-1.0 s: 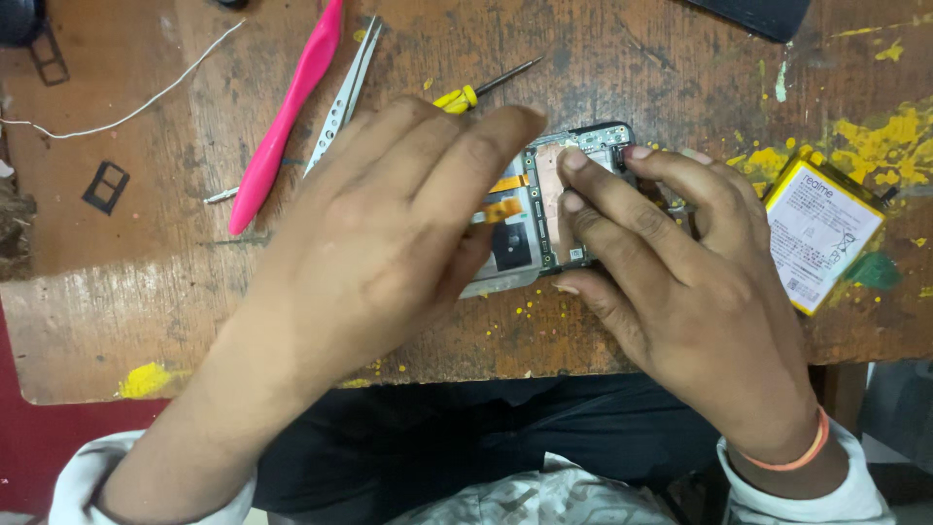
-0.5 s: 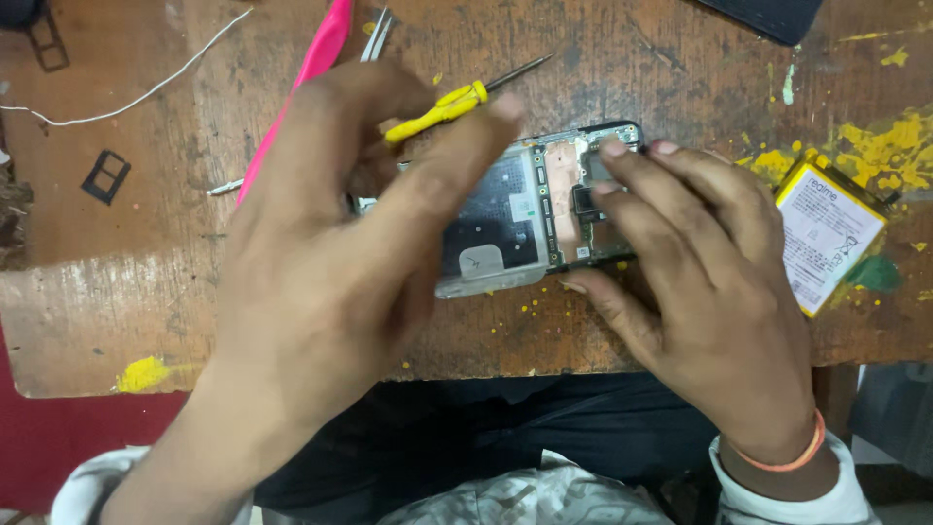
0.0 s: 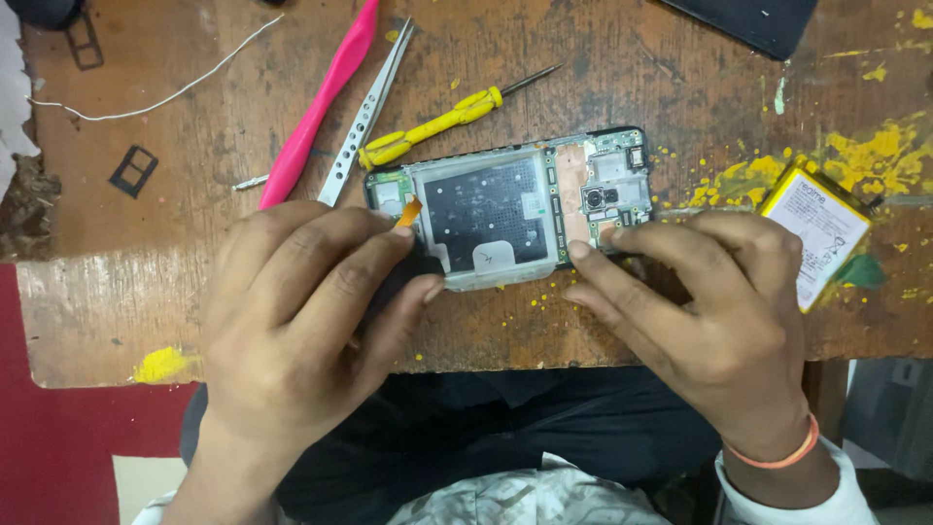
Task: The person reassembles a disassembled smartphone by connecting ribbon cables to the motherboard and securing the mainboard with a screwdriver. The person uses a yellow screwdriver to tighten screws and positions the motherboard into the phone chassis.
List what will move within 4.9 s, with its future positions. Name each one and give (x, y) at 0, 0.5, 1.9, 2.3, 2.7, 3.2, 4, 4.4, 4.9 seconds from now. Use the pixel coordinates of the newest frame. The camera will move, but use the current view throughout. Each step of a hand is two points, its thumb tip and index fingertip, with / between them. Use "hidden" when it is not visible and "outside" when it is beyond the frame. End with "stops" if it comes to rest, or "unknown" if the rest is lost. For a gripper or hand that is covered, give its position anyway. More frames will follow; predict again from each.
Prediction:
orange ribbon cables: (410, 233) (411, 236) (486, 212) (490, 205) (495, 211) (494, 209) (503, 198) stops
left hand: (429, 277)/(393, 236) (398, 295)/(393, 229) (432, 307)/(421, 230) (419, 316)/(416, 275) (423, 311)/(415, 275) (433, 305)/(414, 268) (410, 282)/(389, 248) (554, 337)/(556, 226) (556, 364)/(569, 229)
right hand: (575, 300)/(582, 258) (569, 292)/(594, 229) (542, 323)/(587, 252) (532, 325)/(587, 221) (542, 320)/(602, 233) (557, 294)/(603, 227) (575, 270)/(611, 239) (584, 272)/(610, 245) (636, 258)/(792, 211)

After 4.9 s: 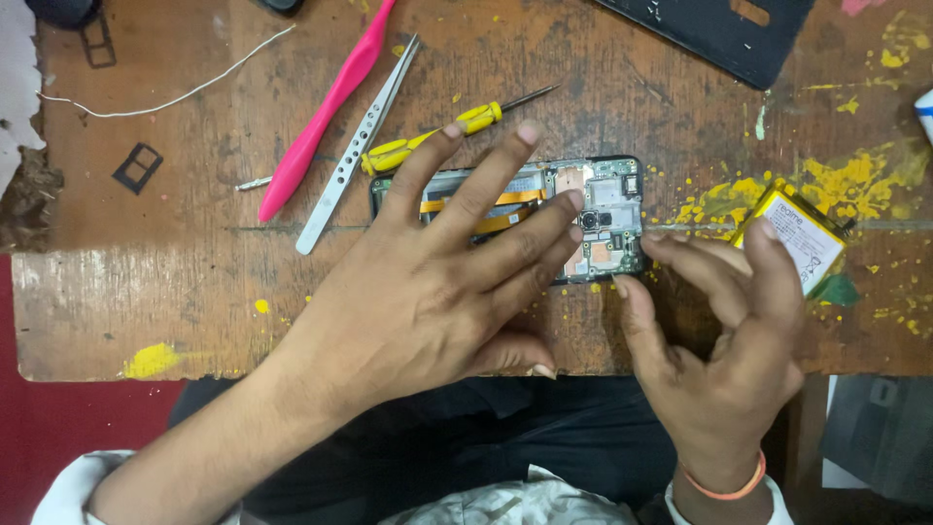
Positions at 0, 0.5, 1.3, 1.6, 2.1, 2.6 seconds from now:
left hand: (547, 366)/(560, 243) (565, 367)/(557, 235) (563, 359)/(559, 233) (561, 348)/(566, 229) (519, 297)/(527, 156) (448, 245)/(444, 95)
right hand: (621, 273)/(751, 228) (593, 281)/(669, 219) (540, 320)/(627, 154) (535, 317)/(625, 164) (525, 307)/(625, 166) (511, 456)/(493, 435)

